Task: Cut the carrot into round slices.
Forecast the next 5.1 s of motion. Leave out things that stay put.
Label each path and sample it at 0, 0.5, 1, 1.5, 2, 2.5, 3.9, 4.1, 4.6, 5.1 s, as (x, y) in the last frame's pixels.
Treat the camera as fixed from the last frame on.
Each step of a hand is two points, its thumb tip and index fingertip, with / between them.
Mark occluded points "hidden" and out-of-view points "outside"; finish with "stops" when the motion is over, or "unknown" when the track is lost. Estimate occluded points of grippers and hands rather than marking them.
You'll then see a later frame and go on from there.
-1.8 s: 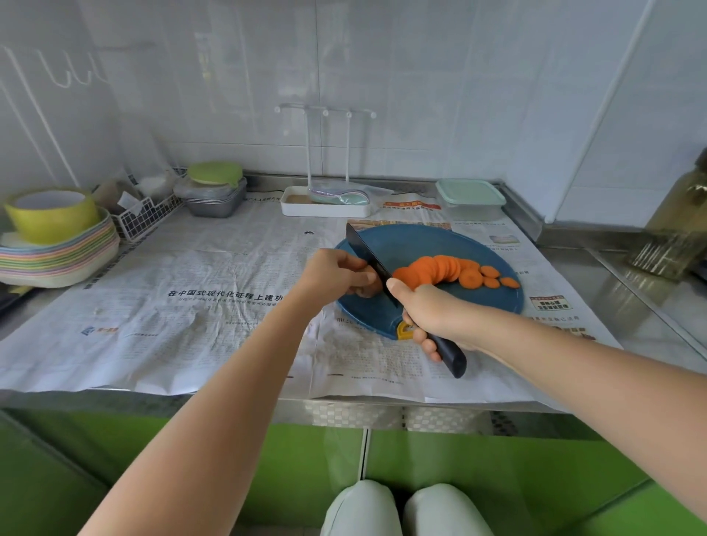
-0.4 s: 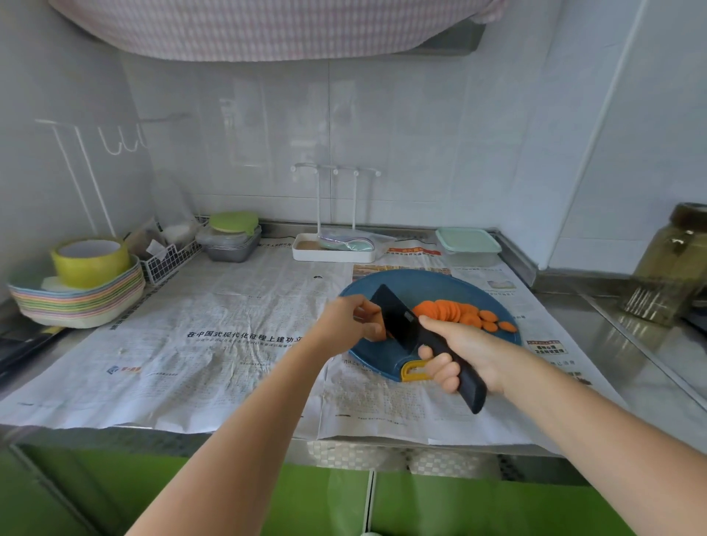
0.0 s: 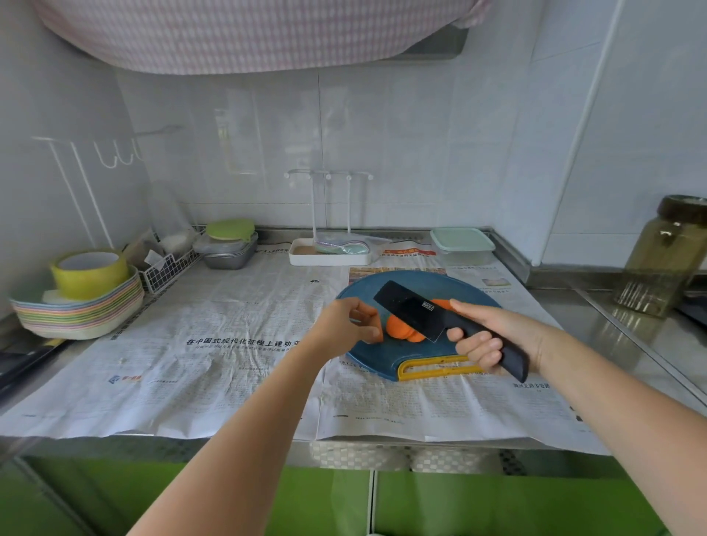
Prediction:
black kitchen knife: (444, 324) (460, 307) (443, 338) (443, 330) (415, 338) (414, 352) (402, 334) (402, 333) (391, 333) (385, 332)
left hand: (376, 330)/(375, 315) (378, 327)/(371, 311) (384, 339)/(375, 318) (382, 346)/(376, 331) (379, 344)/(376, 336) (378, 344)/(371, 335) (379, 342)/(370, 333) (379, 344)/(372, 334) (379, 342)/(369, 336) (375, 342)/(365, 332)
right hand: (446, 301)/(455, 335) (457, 295)/(472, 330) (428, 341)/(459, 363) (440, 326)/(449, 346) (418, 340)/(418, 341) (423, 356)/(435, 367) (415, 333)/(409, 337) (415, 333)/(419, 347) (407, 339)/(415, 348) (403, 342)/(405, 348)

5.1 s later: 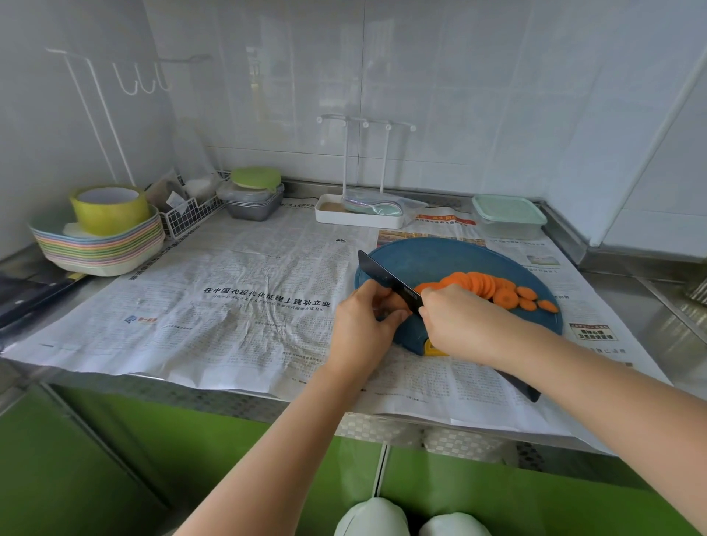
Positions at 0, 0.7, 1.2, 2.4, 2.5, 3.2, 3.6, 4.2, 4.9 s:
black kitchen knife: (415, 303) (408, 302) (401, 302) (455, 297) (445, 298) (426, 301) (419, 300) (397, 300) (394, 297)
left hand: (403, 312)/(392, 301) (392, 301)/(380, 291) (381, 296)/(376, 292) (399, 305)/(384, 294) (399, 306)/(386, 297) (402, 309)/(392, 301) (399, 309)/(389, 301) (391, 308)/(377, 299) (388, 307)/(377, 299)
right hand: (434, 315)/(438, 322) (418, 317)/(429, 321) (410, 315)/(415, 322) (450, 285)/(458, 301) (443, 285)/(448, 294) (430, 296)/(439, 303) (427, 304)/(431, 307) (417, 308)/(411, 307) (417, 307)/(419, 315)

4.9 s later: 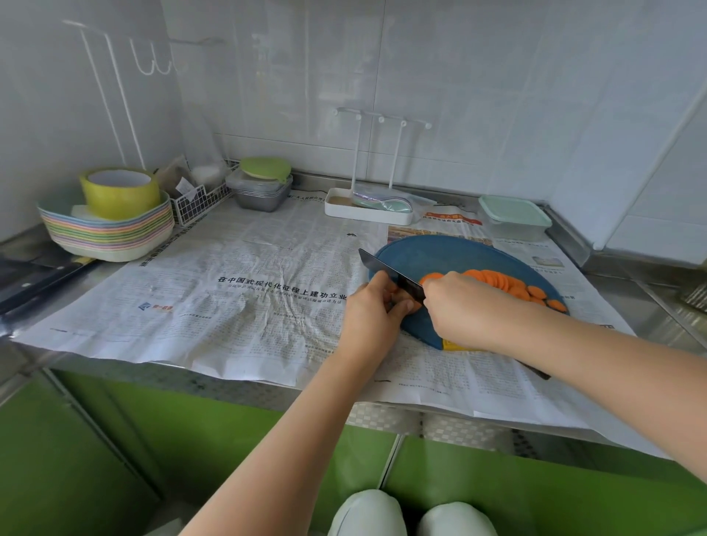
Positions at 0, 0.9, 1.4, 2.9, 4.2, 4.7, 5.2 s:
black kitchen knife: (418, 292) (416, 294) (414, 295) (442, 296) (431, 294) (424, 294) (416, 294)
left hand: (408, 302)/(397, 294) (405, 300)/(398, 296) (405, 298)/(398, 292) (412, 298)/(404, 292) (411, 302)/(404, 298) (412, 303)/(410, 300) (407, 301)/(402, 297)
right hand: (439, 302)/(443, 309) (431, 312)/(441, 309) (430, 320)/(432, 321) (441, 288)/(447, 297) (441, 300)/(443, 306) (439, 303)/(449, 314) (429, 306)/(442, 311)

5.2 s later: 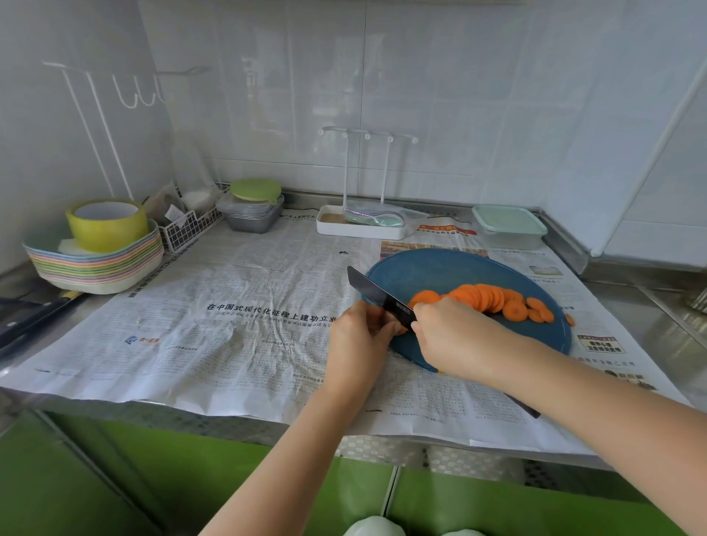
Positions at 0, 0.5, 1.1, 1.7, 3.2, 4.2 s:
black kitchen knife: (405, 316) (403, 318) (397, 316) (428, 327) (429, 315) (419, 317)
right hand: (420, 327)/(433, 333) (417, 336)/(428, 338) (408, 332)/(417, 336) (426, 327)/(419, 316) (433, 307)/(429, 307) (422, 310)/(435, 328)

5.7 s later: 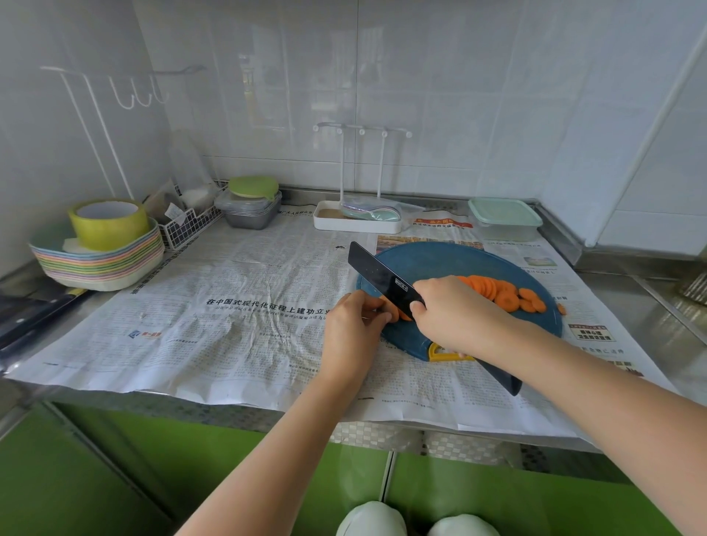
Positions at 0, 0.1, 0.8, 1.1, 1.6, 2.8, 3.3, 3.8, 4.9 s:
black kitchen knife: (411, 302) (412, 302) (411, 303) (409, 304) (403, 305) (388, 307) (382, 306) (377, 307) (385, 308)
carrot piece: (386, 311) (386, 311) (386, 311) (385, 312) (383, 312) (372, 312) (369, 309) (365, 309) (366, 304)
left hand: (385, 315)/(387, 313) (385, 314)/(387, 312) (383, 315)/(388, 314) (382, 317)/(385, 313) (380, 316)/(384, 312) (374, 310)/(370, 304) (370, 307)/(374, 306) (364, 306)/(374, 308) (371, 307)/(368, 296)
right hand: (413, 294)/(415, 299) (412, 294)/(415, 301) (419, 306)/(419, 304) (415, 303)/(418, 314) (410, 309)/(412, 317) (392, 314)/(394, 312) (390, 317)/(395, 315) (391, 322)/(391, 318) (390, 318)/(405, 321)

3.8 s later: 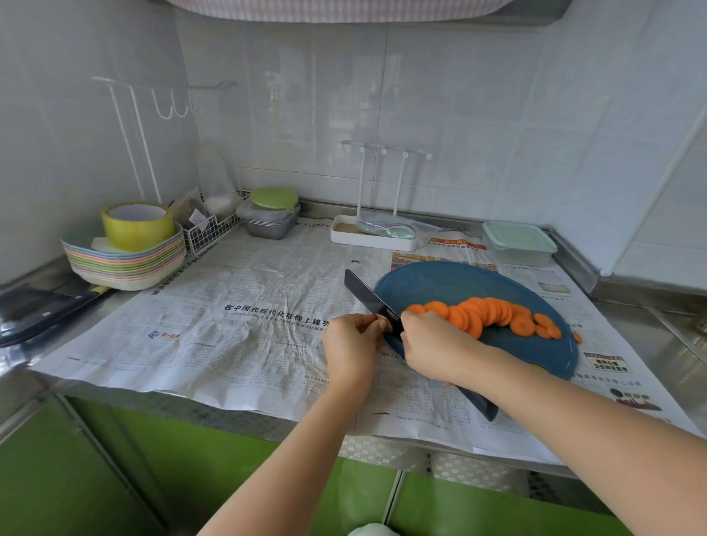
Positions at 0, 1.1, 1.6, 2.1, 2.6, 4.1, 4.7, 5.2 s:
black kitchen knife: (394, 323) (400, 325) (442, 329) (454, 317) (451, 320) (421, 350) (431, 348) (431, 344)
left hand: (380, 321)/(391, 324) (387, 323)/(384, 311) (390, 313)/(387, 314) (396, 319)/(389, 320) (393, 314)/(390, 315) (388, 310)/(383, 338) (397, 311)/(398, 338) (411, 313)/(403, 337)
right hand: (407, 338)/(407, 335) (405, 335)/(419, 338) (434, 332)/(438, 341) (445, 318)/(453, 326) (445, 322)/(451, 327) (422, 348)/(422, 350) (439, 352)/(438, 352) (442, 351)/(439, 347)

